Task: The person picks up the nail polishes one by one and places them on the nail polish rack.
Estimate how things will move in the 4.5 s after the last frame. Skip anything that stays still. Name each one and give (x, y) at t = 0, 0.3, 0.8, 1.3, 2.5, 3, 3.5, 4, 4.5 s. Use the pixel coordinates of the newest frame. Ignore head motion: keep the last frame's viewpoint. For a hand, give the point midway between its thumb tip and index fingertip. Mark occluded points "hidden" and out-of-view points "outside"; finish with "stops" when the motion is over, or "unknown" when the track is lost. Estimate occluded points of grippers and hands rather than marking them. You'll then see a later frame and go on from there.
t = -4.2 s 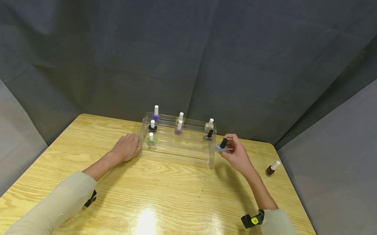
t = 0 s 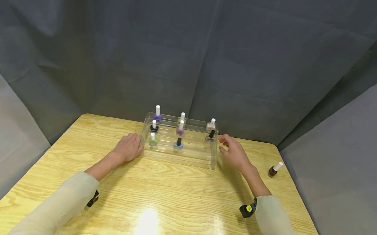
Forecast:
dark brown nail polish with white cap: (274, 170) (274, 170) (274, 170) (274, 170) (272, 164) (258, 154) (241, 147) (224, 142) (213, 143)
right hand: (223, 143) (238, 146) (267, 150) (277, 160) (276, 161) (262, 151) (246, 144) (229, 140) (219, 141)

